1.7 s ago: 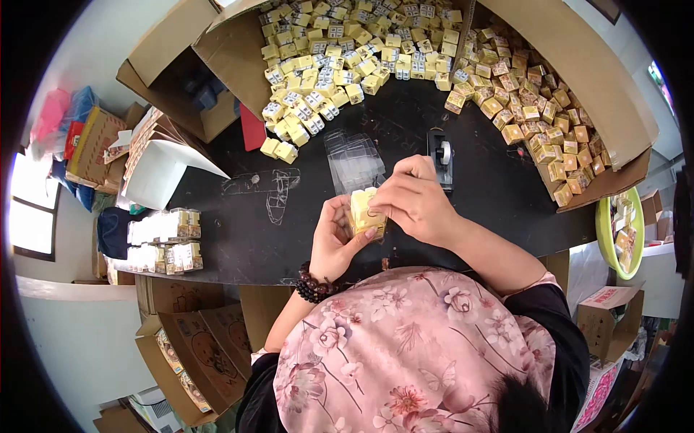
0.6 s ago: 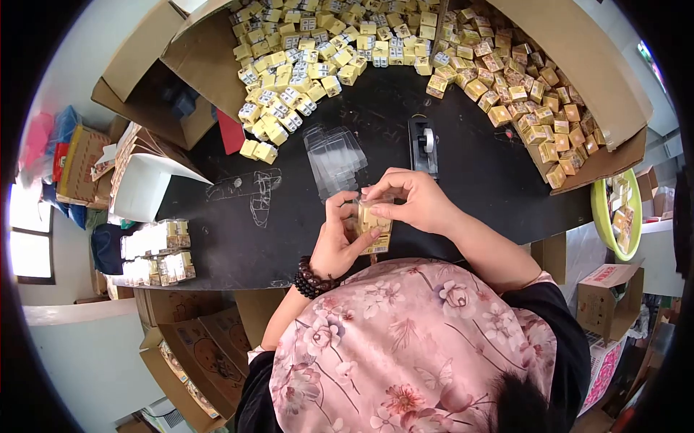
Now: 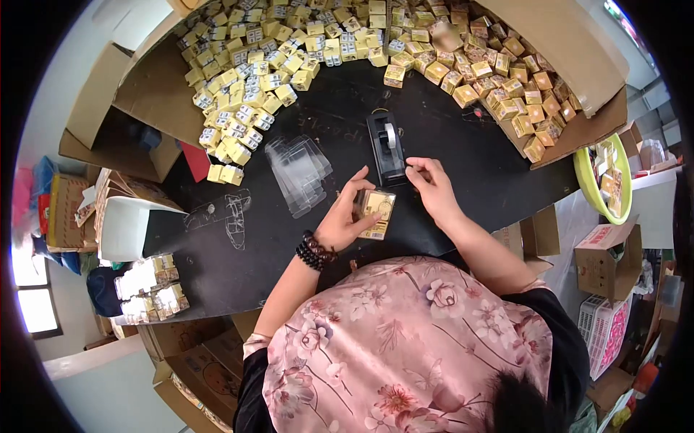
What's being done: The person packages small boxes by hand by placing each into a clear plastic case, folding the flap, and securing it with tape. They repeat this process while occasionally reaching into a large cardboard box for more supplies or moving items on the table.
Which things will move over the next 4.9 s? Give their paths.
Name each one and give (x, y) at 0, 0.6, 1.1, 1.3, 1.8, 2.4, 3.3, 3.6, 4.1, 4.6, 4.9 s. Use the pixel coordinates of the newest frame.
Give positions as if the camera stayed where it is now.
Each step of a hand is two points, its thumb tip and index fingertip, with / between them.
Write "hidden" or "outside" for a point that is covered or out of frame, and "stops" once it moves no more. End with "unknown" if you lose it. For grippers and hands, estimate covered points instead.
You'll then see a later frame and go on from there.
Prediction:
clear plastic case filled with small yellow boxes: (375, 213) (387, 207) (391, 203) (388, 208) (389, 206) (357, 200) (163, 318) (150, 310) (143, 311) hidden hidden
clear plastic folding case: hidden hidden hidden hidden hidden hidden hidden hidden (291, 171) (307, 171) (314, 206)
left hand: (379, 217)/(375, 188) (388, 211)/(385, 188) (382, 217)/(387, 204) (385, 222)/(386, 204) (389, 205)/(387, 184) (359, 195)/(339, 177) (165, 313)/(162, 319) (158, 305)/(151, 310) (294, 185)/(253, 180) (296, 191)/(281, 188) (299, 214)/(272, 203)
right hand: (403, 171)/(400, 165) (405, 185)/(405, 185) (403, 200)/(399, 205) (398, 205)/(398, 216) (406, 163)/(404, 165) (379, 218)/(380, 222) (332, 242)/(336, 241) (330, 235)/(334, 236) (338, 230)/(343, 230) (339, 193)/(341, 179) (326, 192)/(320, 186)

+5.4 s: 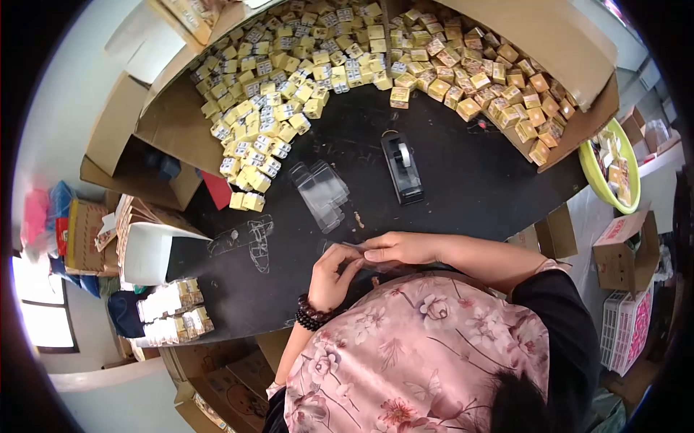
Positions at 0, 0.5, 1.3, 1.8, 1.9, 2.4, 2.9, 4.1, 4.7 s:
clear plastic folding case: (358, 253) (391, 259) (362, 228) (343, 239) (342, 237) (339, 232) (339, 267) (271, 277) (265, 260)
small orange-yellow printed box: hidden hidden (403, 216) (372, 224) (372, 222) (346, 220) (336, 259) (263, 282) (273, 275)
small pale yellow box: (253, 202) (253, 202) (253, 202) (253, 202) (253, 202) (253, 202) (253, 202) (251, 201) (279, 235)
left hand: (359, 262)/(359, 259) (371, 282)/(372, 275) (366, 254)/(360, 225) (351, 262)/(348, 240) (347, 260)/(344, 239) (356, 266)/(352, 241) (339, 273)/(322, 243) (254, 289)/(255, 280) (278, 282)/(259, 263)
right hand: (366, 258)/(359, 254) (401, 203)/(399, 178) (405, 223)/(403, 203) (378, 232)/(377, 211) (379, 229)/(379, 208) (363, 227)/(358, 203) (346, 257)/(333, 246) (252, 212)/(245, 190) (276, 244)/(263, 226)

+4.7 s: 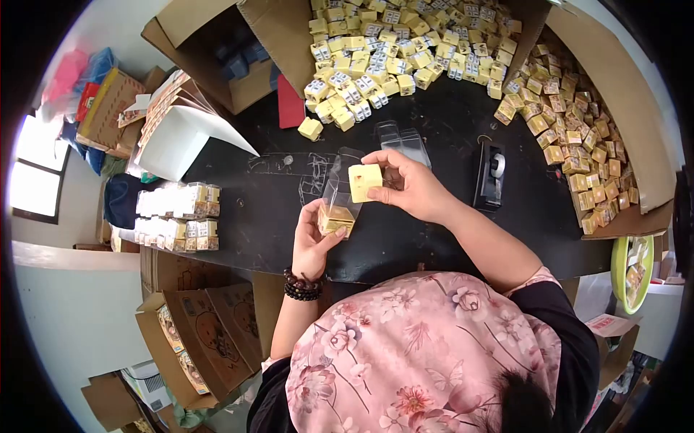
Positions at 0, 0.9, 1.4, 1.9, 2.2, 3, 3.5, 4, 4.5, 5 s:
clear plastic folding case: (339, 201) (418, 224) (438, 233) (450, 242) (449, 241) (476, 232) (479, 236) (490, 225) (482, 233) (482, 229)
small orange-yellow printed box: (336, 221) (418, 240) (438, 251) (447, 259) (447, 256) (469, 242) (472, 247) (474, 246) (476, 245) (476, 240)
small pale yellow box: (365, 182) (420, 218) (439, 222) (453, 234) (452, 233) (480, 226) (484, 231) (492, 222) stops
left hand: (340, 231)/(325, 201) (415, 239)/(402, 200) (431, 242)/(421, 202) (444, 243)/(435, 207) (447, 247)/(440, 207) (475, 230)/(484, 213) (481, 235)/(486, 218) (484, 240)/(497, 224) (481, 228)/(487, 209) (484, 224)/(487, 208)
right hand: (371, 191)/(362, 165) (438, 225)/(437, 217) (450, 222)/(445, 209) (457, 225)/(467, 224) (459, 218)/(457, 216) (498, 197)/(496, 196) (498, 216)/(494, 219) (502, 229)/(497, 233) (510, 209)/(513, 209) (498, 216)/(495, 218)

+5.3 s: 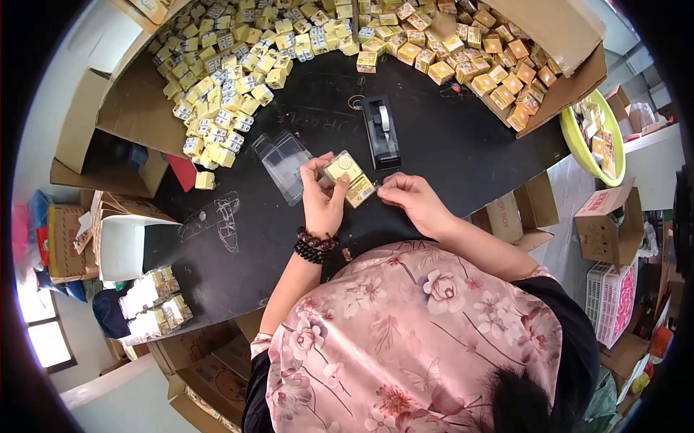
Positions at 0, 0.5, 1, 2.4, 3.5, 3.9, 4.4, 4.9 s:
clear plastic folding case: (350, 179) (323, 205) (204, 298) hidden hidden hidden hidden hidden
small orange-yellow printed box: (359, 191) (336, 213) (214, 301) hidden hidden hidden hidden hidden
small pale yellow box: (344, 169) (313, 200) (194, 295) hidden hidden hidden hidden hidden
clear plastic folding case: hidden hidden hidden (289, 188) (373, 231) (335, 201) (316, 203) (306, 209)
small orange-yellow printed box: hidden hidden hidden hidden (466, 69) (464, 72) (353, 162) (334, 193)
left hand: (346, 176)/(329, 163) (315, 206)/(300, 197) (196, 300)/(185, 297) (277, 194)/(248, 175) (353, 259)/(365, 248) (322, 227)/(323, 203) (318, 228)/(307, 196) (312, 234)/(304, 205)
right hand: (381, 191)/(383, 198) (340, 213)/(361, 220) (296, 248)/(297, 243) (299, 181)/(295, 176) (458, 74)/(466, 63) (455, 78)/(470, 58) (360, 178)/(351, 144) (346, 205)/(330, 172)

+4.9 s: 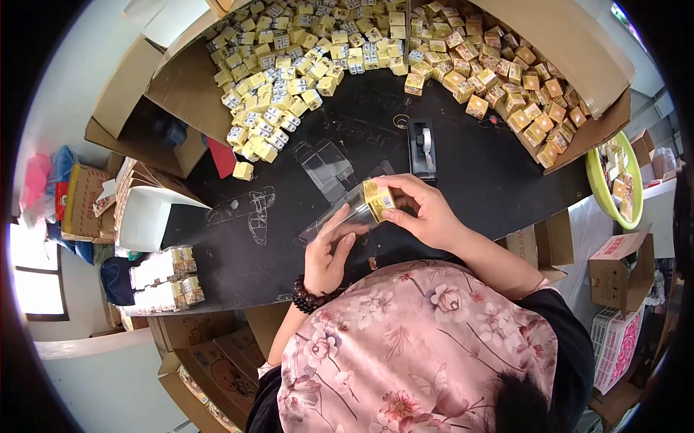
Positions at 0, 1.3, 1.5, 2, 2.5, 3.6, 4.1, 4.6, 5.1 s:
clear plastic folding case: (349, 211) (361, 232) (351, 228) (295, 248) (235, 257) (326, 216) (347, 221) (347, 219) (363, 234)
small orange-yellow printed box: (378, 200) (360, 219) (351, 219) (275, 235) (237, 273) (329, 236) (352, 234) (349, 230) (372, 248)
small pale yellow box: (243, 171) (243, 171) (243, 171) (243, 171) (234, 183) (329, 213) (345, 213) (348, 209) (358, 224)
left hand: (350, 236)/(346, 207) (359, 228)/(333, 203) (353, 230)/(329, 201) (274, 242)/(269, 233) (229, 278)/(231, 261) (344, 235)/(300, 210) (359, 243)/(318, 204) (359, 239)/(331, 200) (368, 245)/(345, 209)
right hand: (387, 213)/(377, 181) (364, 213)/(365, 203) (356, 211)/(350, 205) (293, 208)/(280, 203) (234, 188)/(226, 175) (340, 225)/(337, 214) (351, 215)/(349, 210) (356, 204)/(360, 206) (365, 218)/(359, 206)

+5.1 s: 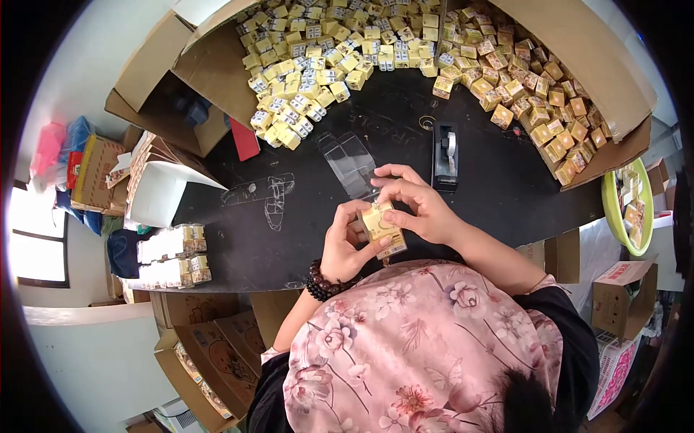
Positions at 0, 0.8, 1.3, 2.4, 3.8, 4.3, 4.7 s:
clear plastic folding case: (383, 229) (398, 230) (438, 219) (445, 215) (384, 220) (182, 271) hidden
small orange-yellow printed box: (390, 245) (398, 246) (433, 231) (445, 229) (392, 229) (186, 276) hidden
small pale yellow box: (378, 220) (398, 222) (441, 212) (445, 208) (378, 209) (180, 268) hidden
left hand: (386, 241)/(368, 203) (398, 234)/(384, 198) (440, 221)/(445, 199) (444, 222)/(450, 199) (366, 213)/(374, 200) (192, 268)/(173, 272) (209, 211)/(183, 209)
right hand: (387, 214)/(383, 202) (403, 207)/(397, 207) (457, 174)/(455, 174) (452, 206)/(452, 215) (397, 231)/(416, 237) (347, 222)/(349, 217) (352, 222)/(349, 215)

